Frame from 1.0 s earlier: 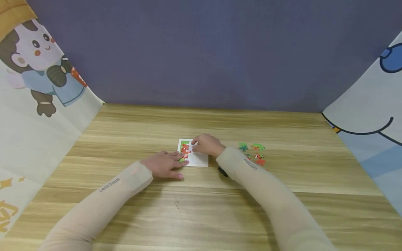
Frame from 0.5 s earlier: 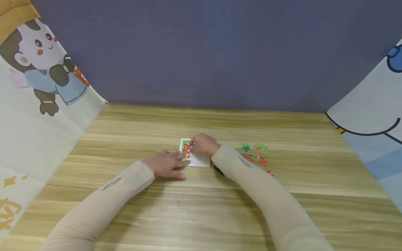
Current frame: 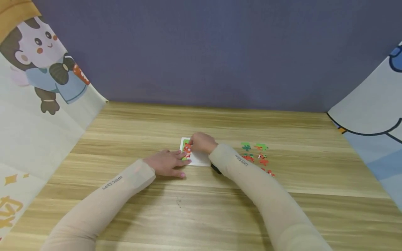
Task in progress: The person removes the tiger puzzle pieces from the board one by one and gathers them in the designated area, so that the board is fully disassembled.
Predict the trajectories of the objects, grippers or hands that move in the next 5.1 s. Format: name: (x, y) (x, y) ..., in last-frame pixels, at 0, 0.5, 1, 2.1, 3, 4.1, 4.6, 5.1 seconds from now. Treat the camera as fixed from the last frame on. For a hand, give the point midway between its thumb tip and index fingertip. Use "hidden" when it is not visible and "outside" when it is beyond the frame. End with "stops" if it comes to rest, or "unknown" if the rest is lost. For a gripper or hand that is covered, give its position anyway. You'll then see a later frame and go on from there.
green and orange corner puzzle piece: (187, 143) (187, 143) (188, 142) (189, 142) (187, 145) (214, 142) (228, 142) (241, 141)
right hand: (191, 150) (192, 148) (192, 144) (191, 143) (190, 144) (216, 139) (230, 138) (242, 137)

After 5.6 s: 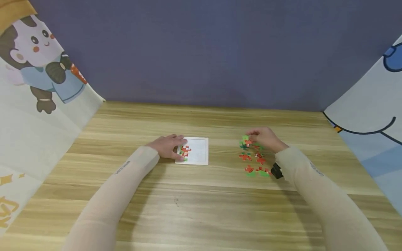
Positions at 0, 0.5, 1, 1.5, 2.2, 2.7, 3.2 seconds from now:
green and orange corner puzzle piece: (247, 141) (255, 140) (270, 150) (279, 141) (280, 144) (281, 144) (277, 147)
right hand: (249, 136) (258, 135) (274, 144) (283, 138) stops

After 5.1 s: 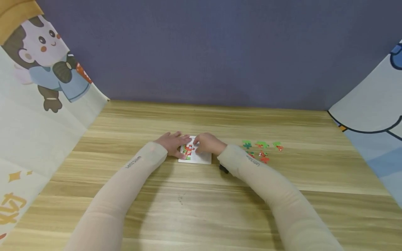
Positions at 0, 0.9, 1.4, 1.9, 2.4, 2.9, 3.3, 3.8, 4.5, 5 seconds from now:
orange and white edge puzzle piece: (188, 148) (189, 147) (189, 146) (191, 145) (201, 147) (215, 149) (223, 150) (239, 149) (263, 150) (276, 153)
right hand: (196, 150) (193, 149) (192, 149) (195, 146) (205, 146) (219, 148) (227, 149) (242, 147) (268, 148) (281, 150)

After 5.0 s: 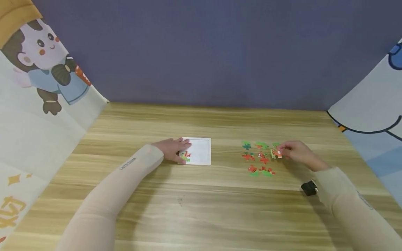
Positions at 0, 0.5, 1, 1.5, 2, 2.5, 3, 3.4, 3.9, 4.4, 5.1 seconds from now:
orange and white edge puzzle piece: (276, 154) (284, 157) (284, 158) (281, 160) stops
right hand: (281, 151) (289, 153) (289, 156) (289, 157) (287, 160) (268, 144) (219, 141) (198, 147) (192, 153) (191, 155) (190, 155)

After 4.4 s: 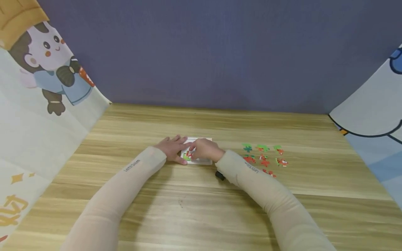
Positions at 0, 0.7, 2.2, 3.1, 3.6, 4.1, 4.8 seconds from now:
green and orange corner puzzle piece: (187, 156) (188, 155) (193, 154) (219, 154) (243, 156) (263, 162) (285, 173)
right hand: (192, 157) (190, 156) (195, 150) (221, 149) (244, 150) (263, 156) (286, 167)

